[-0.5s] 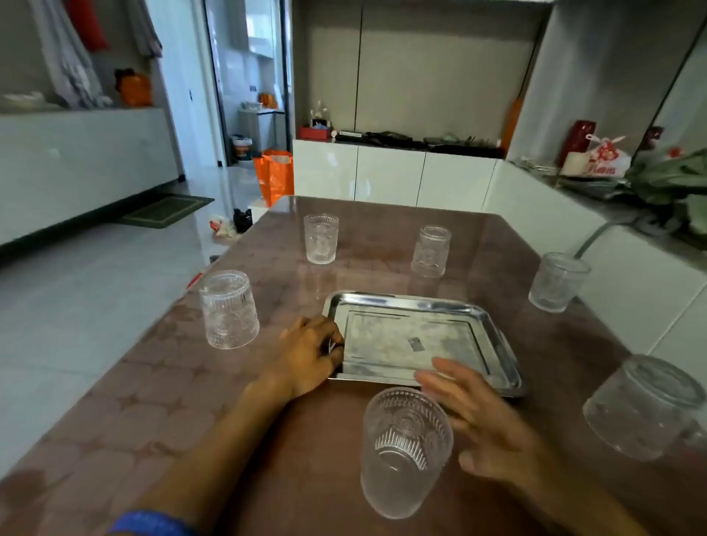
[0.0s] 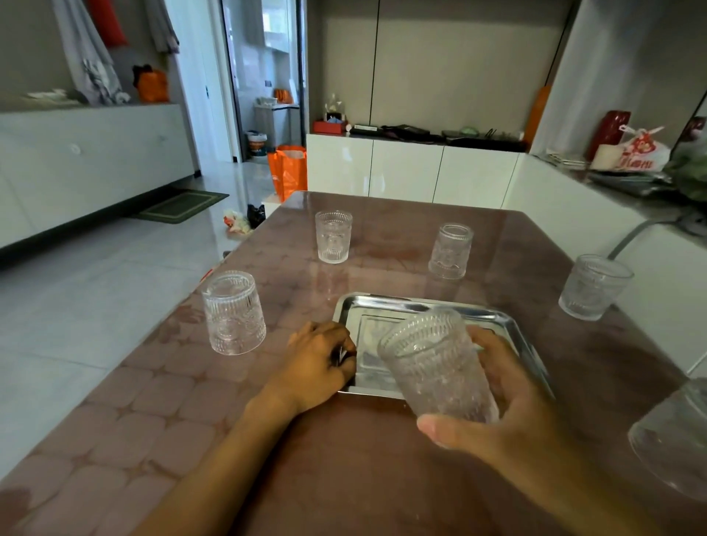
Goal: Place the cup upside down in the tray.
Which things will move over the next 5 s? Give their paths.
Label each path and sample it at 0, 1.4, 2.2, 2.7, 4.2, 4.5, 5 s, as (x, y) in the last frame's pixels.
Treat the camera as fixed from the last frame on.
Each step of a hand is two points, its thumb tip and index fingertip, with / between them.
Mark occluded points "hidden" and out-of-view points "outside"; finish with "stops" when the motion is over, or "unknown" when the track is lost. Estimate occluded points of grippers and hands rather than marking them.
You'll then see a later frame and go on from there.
clear ribbed glass cup: (440, 370) (373, 291) stops
clear ribbed glass cup: (233, 313) (233, 313) (447, 326) (428, 301) stops
clear ribbed glass cup: (676, 438) (676, 438) (676, 438) (676, 438) (563, 327) (481, 305) (476, 308)
left hand: (354, 360)/(352, 357) (269, 305)/(206, 267) (440, 370)/(421, 291) (336, 332)/(336, 341) (341, 338)/(343, 326) (340, 338)/(346, 320) (336, 338)/(347, 320)
right hand: (416, 438)/(437, 335) (399, 381)/(410, 331) (419, 347)/(455, 291) (405, 311)/(431, 277) (513, 341)/(567, 300) (455, 315)/(492, 281) (450, 326)/(478, 290)

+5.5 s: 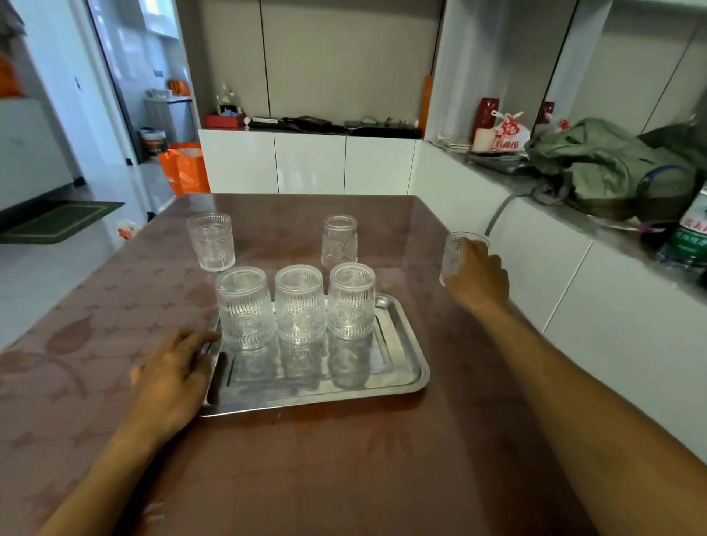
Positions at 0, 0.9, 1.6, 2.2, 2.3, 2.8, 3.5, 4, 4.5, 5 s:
clear ribbed glass cup: (463, 257) (232, 342) (233, 354) stops
clear ribbed glass cup: (339, 241) (339, 241) (339, 241) (339, 241) (339, 241) (338, 243) (323, 271) (299, 344) stops
left hand: (211, 355)/(218, 342) (254, 387)/(234, 324) (243, 376)/(241, 321) (208, 320)/(218, 311) (211, 314)/(221, 308) (204, 315)/(220, 308) (201, 320)/(210, 312) (203, 341)/(214, 332) (186, 280)/(187, 258) (214, 248)/(210, 239)
right hand: (455, 269)/(461, 243) (273, 338)/(270, 337) (213, 358)/(227, 319) (254, 281)/(257, 267) (300, 230)/(305, 217) (328, 244)/(336, 216) (298, 269)/(316, 225) (270, 348)/(288, 300) (277, 369)/(301, 311) (288, 353)/(307, 303)

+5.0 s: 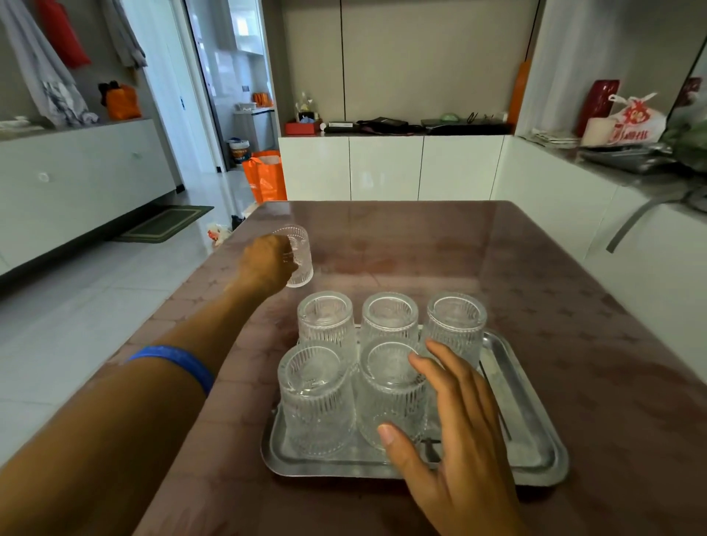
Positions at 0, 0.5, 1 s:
clear ribbed glass cup: (294, 256) (294, 200) (563, 346)
left hand: (293, 265)/(289, 255) (304, 252)/(281, 250) (300, 393)/(289, 348)
right hand: (385, 421)/(407, 351) (477, 333)/(482, 299) (557, 332)/(598, 297)

